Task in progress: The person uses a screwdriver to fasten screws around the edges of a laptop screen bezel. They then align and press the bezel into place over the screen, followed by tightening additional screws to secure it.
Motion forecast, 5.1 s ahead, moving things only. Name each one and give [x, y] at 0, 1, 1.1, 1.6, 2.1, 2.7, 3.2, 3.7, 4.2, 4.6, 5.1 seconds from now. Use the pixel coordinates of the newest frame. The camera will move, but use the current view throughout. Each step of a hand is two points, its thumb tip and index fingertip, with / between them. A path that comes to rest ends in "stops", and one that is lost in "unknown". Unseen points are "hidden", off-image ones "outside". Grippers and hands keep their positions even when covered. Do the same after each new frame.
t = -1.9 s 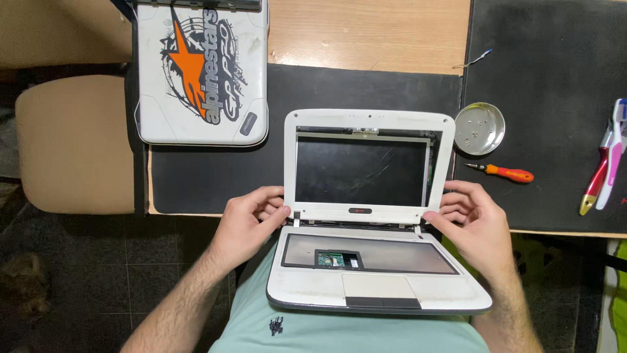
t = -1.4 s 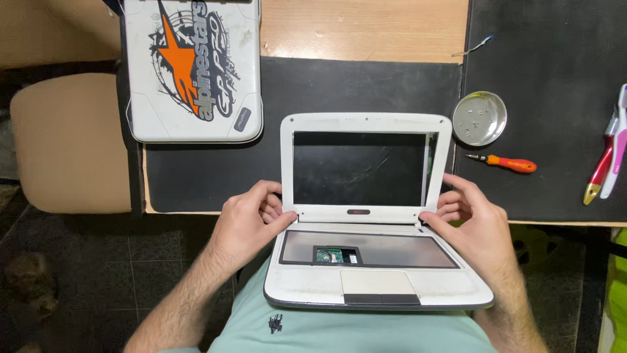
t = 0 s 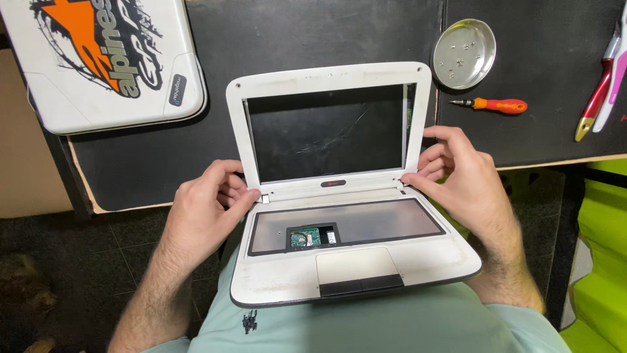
left hand: [255, 194]/[245, 178] [261, 198]/[238, 158] [261, 199]/[238, 160] [258, 200]/[236, 142] [288, 200]/[276, 171] [293, 195]/[278, 159] [240, 179]/[231, 116] [226, 158]/[234, 144] [216, 153]/[239, 130] [245, 182]/[235, 125] [250, 192]/[236, 129]
right hand: [404, 181]/[423, 140] [400, 185]/[413, 125] [401, 186]/[412, 125] [402, 186]/[417, 116] [357, 190]/[360, 179] [358, 189]/[356, 169] [410, 177]/[406, 102] [410, 175]/[407, 122] [405, 169]/[409, 109] [406, 170]/[406, 106] [404, 175]/[409, 106]

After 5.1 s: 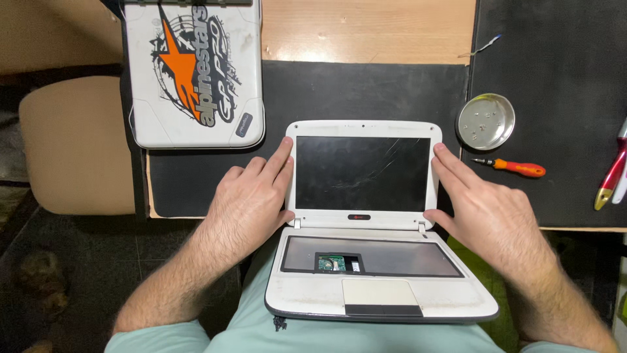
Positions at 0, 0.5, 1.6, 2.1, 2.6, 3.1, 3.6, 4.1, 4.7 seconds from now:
white plastic screen bezel: [362, 174] [361, 173] [360, 173] [360, 174] [368, 182] stops
left hand: [287, 215]/[286, 159] [287, 216]/[287, 160] [308, 178]/[290, 154] [316, 136]/[309, 121] [298, 133]/[307, 129] [287, 135]/[297, 133] [290, 135]/[300, 135] [290, 132]/[304, 132] [294, 141]/[313, 139]
right hand: [429, 218]/[437, 157] [429, 216]/[442, 156] [432, 211]/[434, 144] [419, 137]/[420, 123] [450, 143]/[443, 124] [462, 146]/[444, 131] [453, 141]/[446, 132] [434, 139]/[430, 131] [365, 143]/[358, 127]

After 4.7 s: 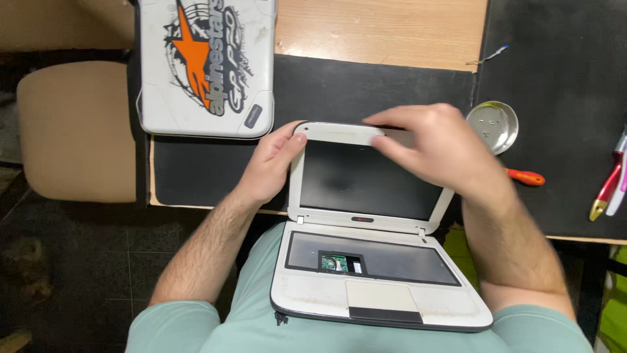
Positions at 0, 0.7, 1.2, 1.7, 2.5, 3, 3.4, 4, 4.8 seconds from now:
left hand: [304, 133]/[322, 134] [293, 139]/[309, 130] [291, 141]/[308, 135] [291, 142]/[309, 141] [353, 122]/[356, 126] [356, 126]/[361, 127] [353, 124]/[362, 123] [400, 124]/[396, 132] [355, 124]/[357, 127]
right hand: [375, 139]/[368, 123] [307, 128]/[310, 125] [300, 135]/[302, 129] [298, 127]/[302, 131] [376, 130]/[368, 131] [370, 127]/[366, 131] [413, 125]/[402, 124] [414, 133]/[409, 130] [383, 133]/[380, 130]

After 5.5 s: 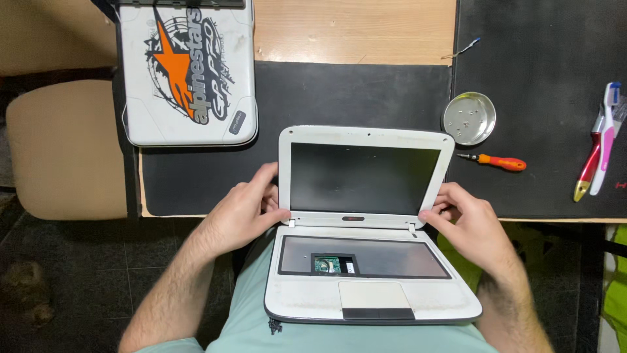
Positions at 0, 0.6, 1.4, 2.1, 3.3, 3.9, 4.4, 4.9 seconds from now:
white netbook laptop: [363, 227] [365, 225] [365, 221] [365, 222] [364, 214] [364, 198] [365, 215] [362, 214]
white plastic screen bezel: [362, 178] [364, 175] [360, 174] [361, 176] [362, 165] [366, 149] [369, 167] [372, 164]
left hand: [286, 216]/[286, 174] [286, 192]/[270, 208] [282, 204]/[284, 189] [281, 169]/[287, 157] [278, 203]/[288, 190] [278, 185]/[284, 175] [273, 192]/[262, 205] [274, 186]/[276, 179]
right hand: [423, 215]/[426, 204] [429, 204]/[429, 206] [438, 175]/[429, 162] [445, 167]/[433, 166] [431, 211]/[428, 169] [427, 190]/[431, 154] [426, 202]/[427, 194] [435, 195]/[435, 190]

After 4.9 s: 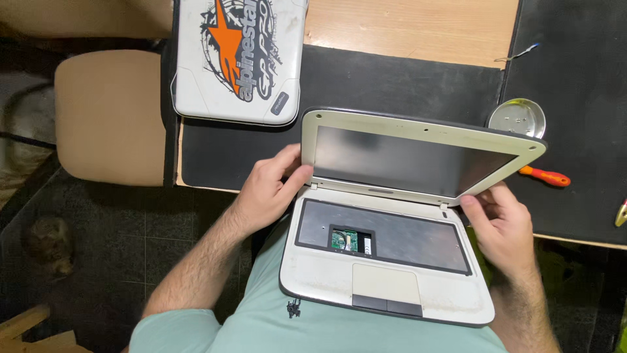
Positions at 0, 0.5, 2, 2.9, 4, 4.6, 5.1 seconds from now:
white netbook laptop: [390, 208] [394, 207] [389, 193] [391, 192] [387, 189] [386, 194] [387, 195]
white plastic screen bezel: [408, 159] [405, 159] [399, 134] [399, 134] [395, 131] [392, 137] [391, 136]
left hand: [307, 168]/[309, 162] [309, 170]/[292, 178] [321, 182]/[311, 168] [341, 183]/[309, 134] [330, 184]/[330, 131] [311, 180]/[309, 171] [308, 176]/[314, 162]
right hand: [467, 199]/[467, 194] [470, 196]/[468, 188] [448, 206]/[459, 174] [421, 199]/[474, 161] [443, 167]/[492, 162] [449, 201]/[453, 180] [452, 195]/[454, 177]

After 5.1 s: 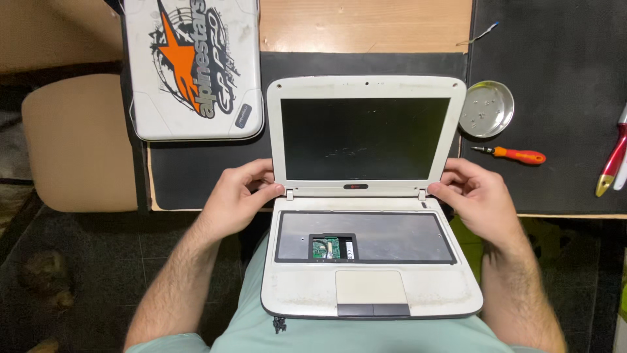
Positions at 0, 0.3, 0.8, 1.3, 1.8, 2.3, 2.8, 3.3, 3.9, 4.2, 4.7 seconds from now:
white netbook laptop: [364, 196] [365, 216] [360, 217] stops
white plastic screen bezel: [362, 136] [361, 158] [354, 165] stops
orange-handled screwdriver: [512, 154] [512, 154] [512, 154] [512, 154] [503, 160] [530, 124] [499, 101] [381, 69] [426, 48] [422, 41] [409, 48]
round metal tin of screws: [485, 109] [485, 109] [485, 109] [485, 109] [485, 109] [485, 109] [469, 105] [370, 80] stops
left hand: [282, 188]/[287, 173] [282, 207]/[288, 187] [282, 212]/[275, 189] [287, 202]/[273, 184] [285, 168]/[281, 167] [286, 164]/[283, 139] [287, 160]/[283, 137] [294, 153]/[282, 139] [293, 145]/[287, 128] stops
right hand: [430, 188]/[431, 169] [431, 208]/[429, 183] [422, 216]/[430, 185] [424, 215]/[431, 183] [502, 166]/[506, 156] [465, 150]/[523, 124] [449, 129]/[489, 105] [365, 111]/[383, 75] [427, 50]/[422, 42] [412, 45]/[427, 28] [400, 48]/[411, 38]

